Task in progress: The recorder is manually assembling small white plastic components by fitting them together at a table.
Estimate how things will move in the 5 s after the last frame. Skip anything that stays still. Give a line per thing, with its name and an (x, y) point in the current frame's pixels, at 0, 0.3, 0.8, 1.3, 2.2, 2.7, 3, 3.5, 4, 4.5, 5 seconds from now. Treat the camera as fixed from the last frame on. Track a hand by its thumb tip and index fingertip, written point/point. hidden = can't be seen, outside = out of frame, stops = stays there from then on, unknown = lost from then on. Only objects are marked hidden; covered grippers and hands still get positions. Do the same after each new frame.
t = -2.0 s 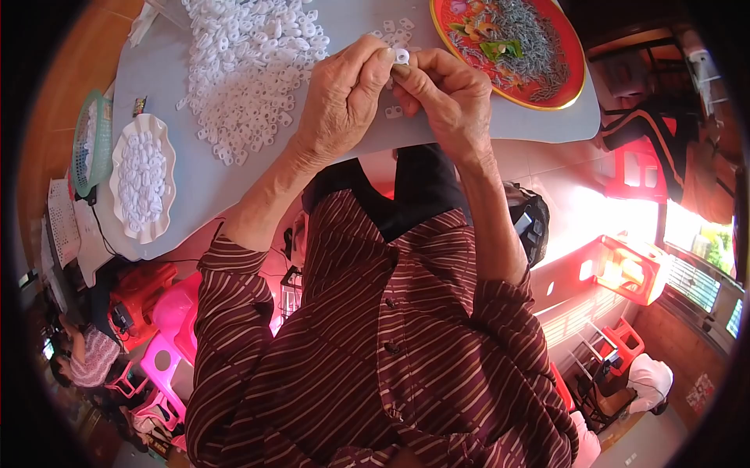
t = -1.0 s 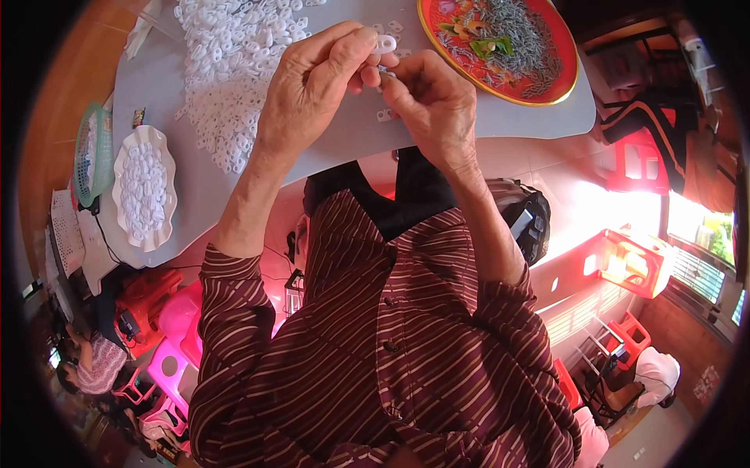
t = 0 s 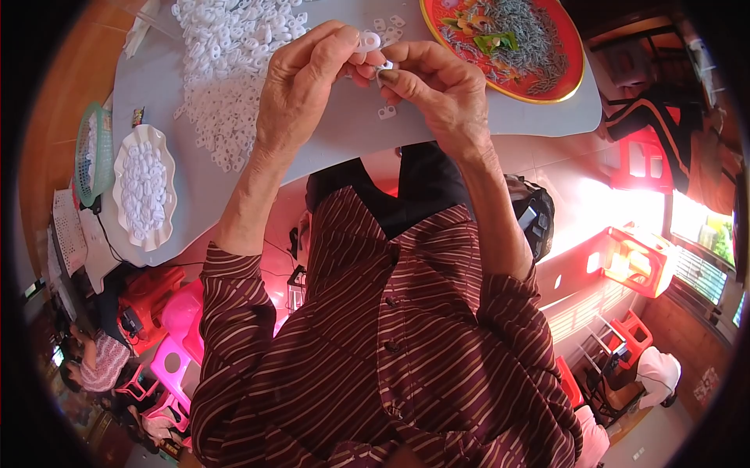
white oval plastic cap: (368, 42) (368, 42) (367, 33) (389, 44) (393, 52) (392, 55) (390, 59) (393, 66) (394, 69) (397, 77) (398, 62)
white two-hole plastic plate: (386, 67) (388, 67) (394, 60) (395, 62) (395, 62) (394, 64) (390, 71) (392, 75) (393, 76) (397, 81) (399, 66)
left hand: (348, 32)/(365, 57) (345, 33)/(365, 56) (345, 24)/(365, 42) (369, 37)/(383, 51) (380, 52)/(373, 60) (380, 53)/(377, 59) (376, 51)/(375, 55) (382, 59)/(382, 58) (384, 62)/(385, 59) (387, 63)/(389, 80) (383, 58)/(384, 62)
right hand: (388, 74)/(384, 56) (386, 76)/(380, 65) (395, 67)/(391, 65) (396, 66)/(401, 70) (397, 67)/(397, 43) (395, 70)/(398, 44) (384, 83)/(392, 49) (381, 86)/(390, 59) (381, 85)/(393, 64) (387, 85)/(399, 71) (407, 64)/(400, 51)

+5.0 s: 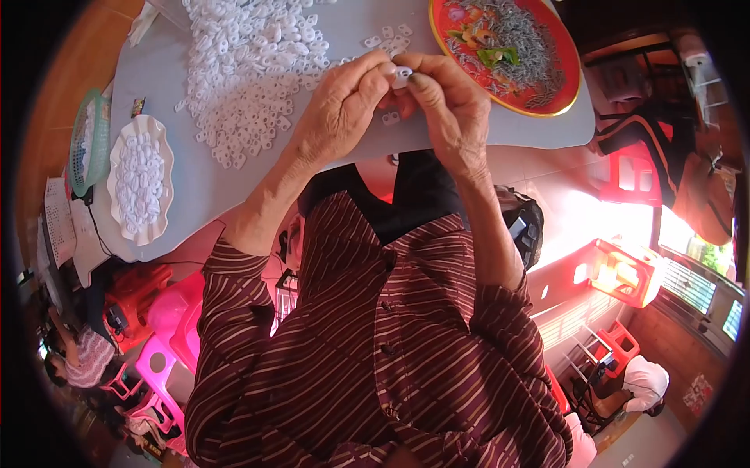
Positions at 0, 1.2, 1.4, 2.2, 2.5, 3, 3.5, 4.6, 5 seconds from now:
white two-hole plastic plate: hidden hidden hidden (350, 57) (363, 77) (370, 91) (377, 93) stops
left hand: (387, 72)/(386, 75) (351, 101)/(366, 120) (355, 98)/(367, 115) (344, 60)/(346, 58) (349, 75)/(359, 77) (359, 89)/(368, 88) (368, 92)/(373, 94) (367, 96)/(368, 96) (366, 96)/(369, 99)
right hand: (409, 79)/(402, 65) outside (362, 6)/outside (367, 54)/(359, 49) (438, 26)/(437, 19) (482, 14)/(479, 8) (458, 34)/(456, 27) (390, 78)/(388, 60) (387, 81)/(391, 59)

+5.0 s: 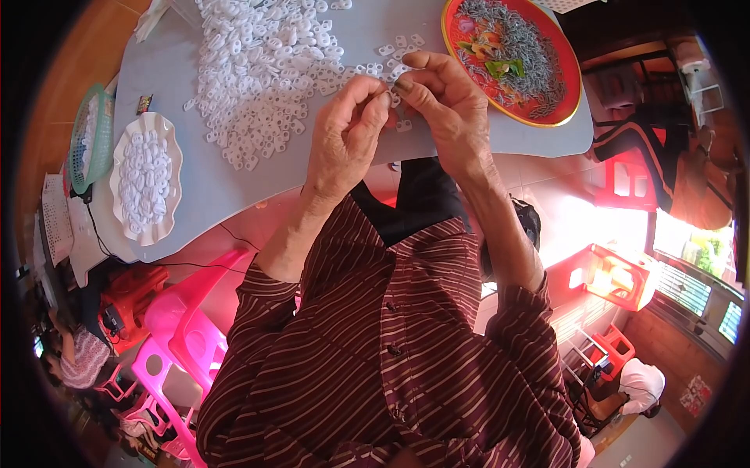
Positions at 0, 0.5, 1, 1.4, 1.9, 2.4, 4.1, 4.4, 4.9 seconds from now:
white two-hole plastic plate: (391, 97) (398, 99) (391, 108) (389, 104) (394, 100) (390, 100) (405, 88) (410, 89) (409, 83)
white oval plastic cap: hidden hidden hidden hidden hidden hidden hidden (349, 9) (402, 63)
left hand: (384, 97)/(385, 100) (387, 97)/(388, 98) (390, 117)/(389, 112) (392, 113)/(391, 111) (391, 106)/(392, 106) (387, 103)/(388, 108) (341, 14)/(339, 9) (347, 22)/(342, 22) (391, 61)/(396, 53)
right hand: (405, 83)/(408, 62) (407, 87)/(402, 85) (399, 93)/(401, 97) (403, 96)/(396, 95) (406, 91)/(400, 91) (403, 87)/(395, 89) (407, 92)/(406, 91) (413, 92)/(410, 89) (417, 86)/(409, 77)

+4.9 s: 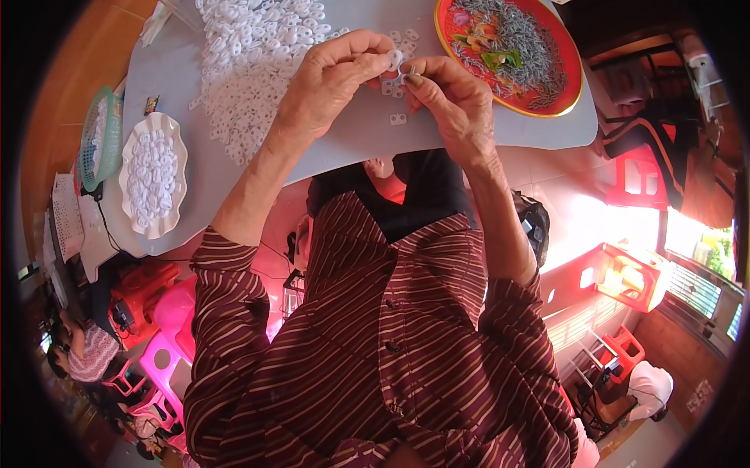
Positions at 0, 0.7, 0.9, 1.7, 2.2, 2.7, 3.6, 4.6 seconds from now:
white oval plastic cap: (396, 58) (397, 65) (396, 61) (406, 57) (408, 65) stops
left hand: (384, 57)/(391, 49) (391, 69)/(395, 59) (391, 61)/(393, 53) (396, 50)/(396, 47) (399, 59)/(399, 50) (397, 62)/(392, 59) (400, 64)/(396, 65) (400, 60)/(397, 64)
right hand: (412, 80)/(404, 72) (419, 74)/(411, 65) (416, 74)/(409, 65) (411, 79)/(422, 58) (412, 81)/(419, 52) (414, 77)/(417, 58) (409, 82)/(416, 55) (412, 80)/(421, 59)

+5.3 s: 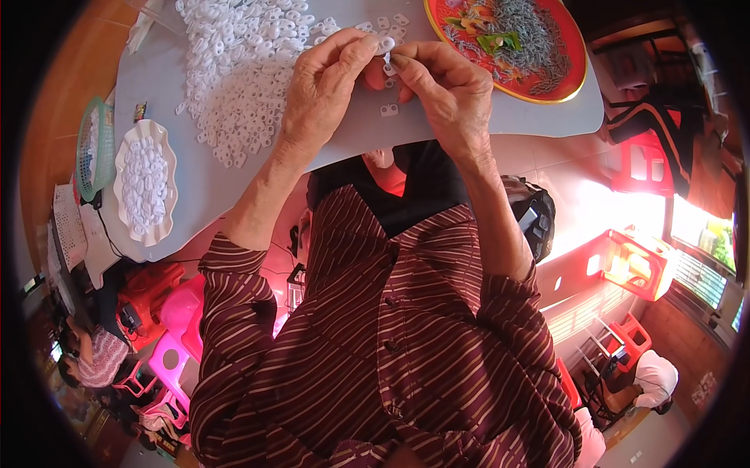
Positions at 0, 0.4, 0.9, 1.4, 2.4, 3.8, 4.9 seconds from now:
white oval plastic cap: (386, 44) (387, 48) (353, 49) (319, 70) (378, 97) (369, 93) (363, 103)
left hand: (369, 45)/(380, 50) (376, 47)/(381, 59) (343, 50)/(361, 70) (306, 73)/(326, 86) (375, 102)/(373, 107) (360, 99)/(365, 102) (355, 102)/(356, 103)
right hand: (399, 62)/(397, 59) (398, 62)/(397, 62) (395, 67)/(391, 64) (383, 44)/(381, 38) (328, 33)/(327, 31) outside (522, 12)/(510, 11)

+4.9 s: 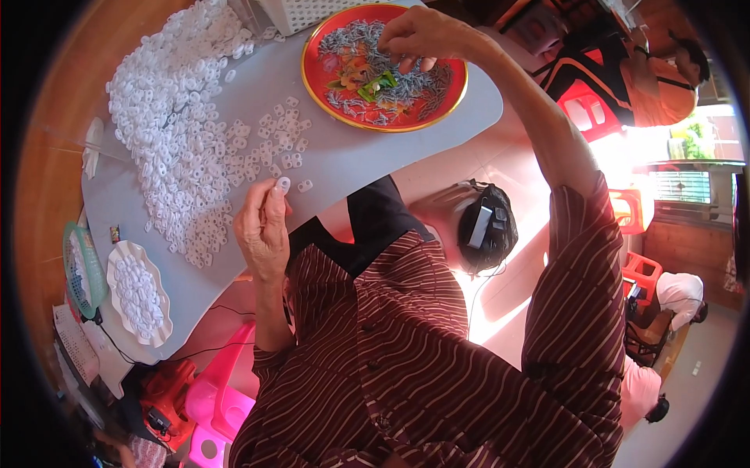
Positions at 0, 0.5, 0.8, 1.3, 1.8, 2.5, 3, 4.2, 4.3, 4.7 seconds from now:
white oval plastic cap: (282, 185) (284, 183) (285, 184) (277, 175) (264, 158) (269, 150) (258, 151) (272, 149) (271, 154) (268, 158)
left hand: (276, 187)/(278, 186) (277, 185)/(279, 182) (277, 186)/(281, 182) (268, 177)/(276, 175) (255, 159)/(272, 168) (257, 153)/(276, 160) (250, 153)/(268, 157) (262, 154)/(277, 161) (262, 157)/(278, 163) (261, 164)/(268, 166)
right hand: (392, 42)/(384, 44) (426, 95)/(422, 90) (427, 92)/(424, 89) (421, 81)/(420, 71) (382, 60)/(375, 47) (303, 122)/(299, 101) (295, 109)/(292, 94) (366, 130)/(358, 120) (318, 157)/(311, 143) (286, 166)/(285, 155)

